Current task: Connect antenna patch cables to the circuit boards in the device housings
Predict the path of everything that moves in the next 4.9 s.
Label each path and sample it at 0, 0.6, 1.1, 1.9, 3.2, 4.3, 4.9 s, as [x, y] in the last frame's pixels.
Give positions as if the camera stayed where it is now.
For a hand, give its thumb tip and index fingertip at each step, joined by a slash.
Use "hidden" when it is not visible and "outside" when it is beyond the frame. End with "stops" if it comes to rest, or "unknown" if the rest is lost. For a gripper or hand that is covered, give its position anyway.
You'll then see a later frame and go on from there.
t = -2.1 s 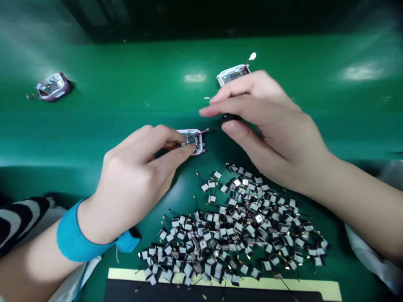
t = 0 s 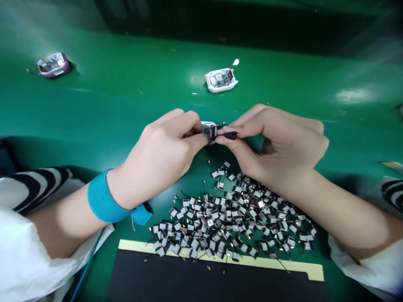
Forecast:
purple device housing with circuit board: [207, 133] [206, 130] [212, 135] [207, 138] [208, 141] stops
black pressing tool: [228, 135] [252, 119] [239, 122] [223, 132] [222, 137] [222, 137] [230, 131]
left hand: [206, 140]/[197, 150] [202, 141]/[212, 142] [205, 141]/[215, 134] [204, 144]/[209, 142] [207, 152]/[209, 148] [203, 154]/[209, 149] [209, 154]/[207, 148]
right hand: [227, 137]/[230, 150] [251, 129]/[239, 121] [234, 131]/[230, 129] [215, 144]/[212, 134] [215, 151]/[213, 139] [214, 152]/[211, 139] [223, 150]/[225, 128]

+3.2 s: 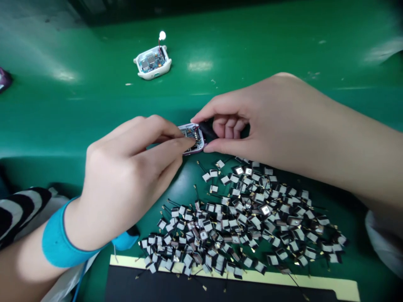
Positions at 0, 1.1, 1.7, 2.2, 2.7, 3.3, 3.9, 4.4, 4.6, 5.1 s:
purple device housing with circuit board: [191, 138] [193, 139] [194, 138] [196, 138] [197, 139] [200, 138] [202, 136] [199, 137] [199, 138] [195, 139]
black pressing tool: [209, 130] [209, 131] [217, 122] [232, 114] [233, 119] [210, 145] [213, 139] [210, 137] [210, 137] [248, 109]
left hand: [188, 154]/[193, 147] [186, 155]/[194, 148] [193, 154]/[191, 148] [189, 155]/[191, 150] [188, 153]/[187, 157] [183, 150]/[179, 163] [183, 148]/[186, 158] [182, 148]/[186, 158] [181, 148]/[187, 152] [187, 149]/[194, 147]
right hand: [203, 148]/[199, 135] [202, 150]/[198, 135] [210, 147]/[211, 118] [228, 129]/[210, 111] [228, 130]/[215, 117] [202, 149]/[202, 149] [203, 144]/[218, 158] [198, 145]/[216, 152] [195, 143]/[215, 149] [231, 121]/[253, 121]

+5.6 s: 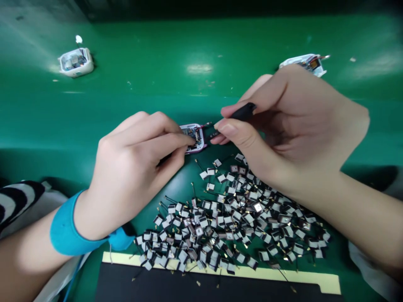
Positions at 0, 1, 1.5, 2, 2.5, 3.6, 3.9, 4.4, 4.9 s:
purple device housing with circuit board: [191, 138] [196, 138] [198, 137] [195, 141] [187, 141] [173, 145] [148, 154] [136, 152] [136, 152]
black pressing tool: [234, 117] [215, 135] [214, 136] [250, 80] hidden hidden hidden hidden hidden
white device housing with round tab: [76, 62] [76, 62] [76, 62] [76, 62] [39, 65] [230, 133] [269, 135] [321, 171] [321, 171]
white device housing with circuit board: hidden hidden hidden hidden [254, 64] outside stops
left hand: [188, 147]/[193, 145] [183, 145]/[191, 154] [185, 151]/[186, 156] [190, 157]/[196, 151] [31, 67]/[2, 31] [171, 161]/[185, 126] [156, 186]/[158, 131] [238, 228]/[264, 166] unknown
right hand: [224, 120]/[254, 133] [206, 135]/[213, 146] [209, 133]/[218, 149] [225, 97]/[246, 105] [258, 87]/[254, 45] [230, 148]/[213, 114] [268, 150]/[253, 125] outside/[400, 188] [384, 279]/[360, 242]

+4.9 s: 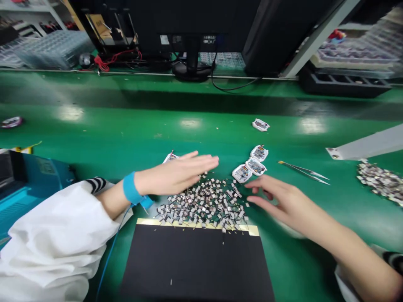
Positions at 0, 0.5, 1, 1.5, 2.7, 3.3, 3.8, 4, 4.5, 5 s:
purple device housing with circuit board: [171, 159] [176, 155] [182, 158] [187, 155] [182, 155] [183, 155] [184, 156] [183, 158] [161, 128] [149, 124]
left hand: [196, 178]/[219, 164] [178, 156]/[178, 144] [188, 167]/[188, 144] [191, 165]/[189, 136] [189, 163]/[183, 139] [190, 166]/[185, 139] [190, 168]/[187, 140] [190, 167]/[187, 142] [166, 133]/[158, 117] [194, 179]/[198, 176]
right hand: [249, 198]/[245, 190] [184, 162]/[183, 159] [189, 159]/[188, 159] [189, 152]/[192, 155] [188, 154]/[187, 156] [186, 152]/[187, 153] [185, 154]/[187, 155] [185, 156]/[183, 154] [259, 134]/[239, 132] [261, 151]/[253, 145]

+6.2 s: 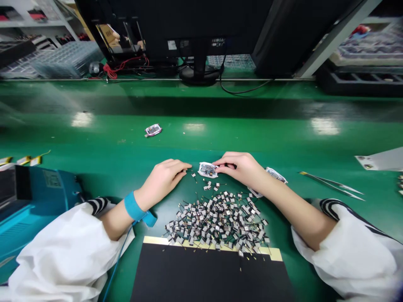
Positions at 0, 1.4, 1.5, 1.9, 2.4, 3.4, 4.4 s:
black pressing tool: [228, 165] hidden hidden hidden hidden [224, 162] [222, 171]
small square antenna patch with cable: [189, 169] [206, 170] [206, 170] [207, 170] [207, 171] hidden hidden
left hand: [186, 172]/[191, 168] [207, 179]/[209, 179] stops
right hand: [214, 169]/[212, 166] [210, 182]/[207, 170] [210, 183]/[207, 170] [209, 184]/[208, 171] [209, 184]/[207, 170] [226, 162]/[215, 156] [219, 174]/[224, 173]

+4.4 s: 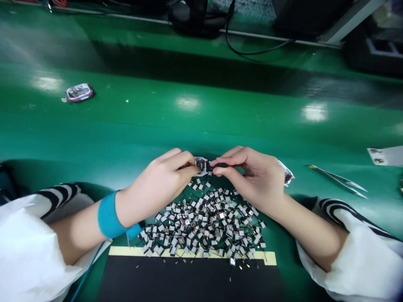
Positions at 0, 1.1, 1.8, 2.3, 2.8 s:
white device housing with circuit board: [199, 166] [199, 167] [181, 143] [184, 149] [193, 148]
left hand: [196, 173]/[199, 174] [197, 174]/[194, 178] [185, 157]/[186, 146] [183, 160]/[186, 123] [199, 160]/[198, 121]
right hand: [216, 170]/[223, 169] [207, 169]/[222, 179] [224, 142]/[229, 145] [195, 149]/[189, 142] [203, 141]/[201, 143]

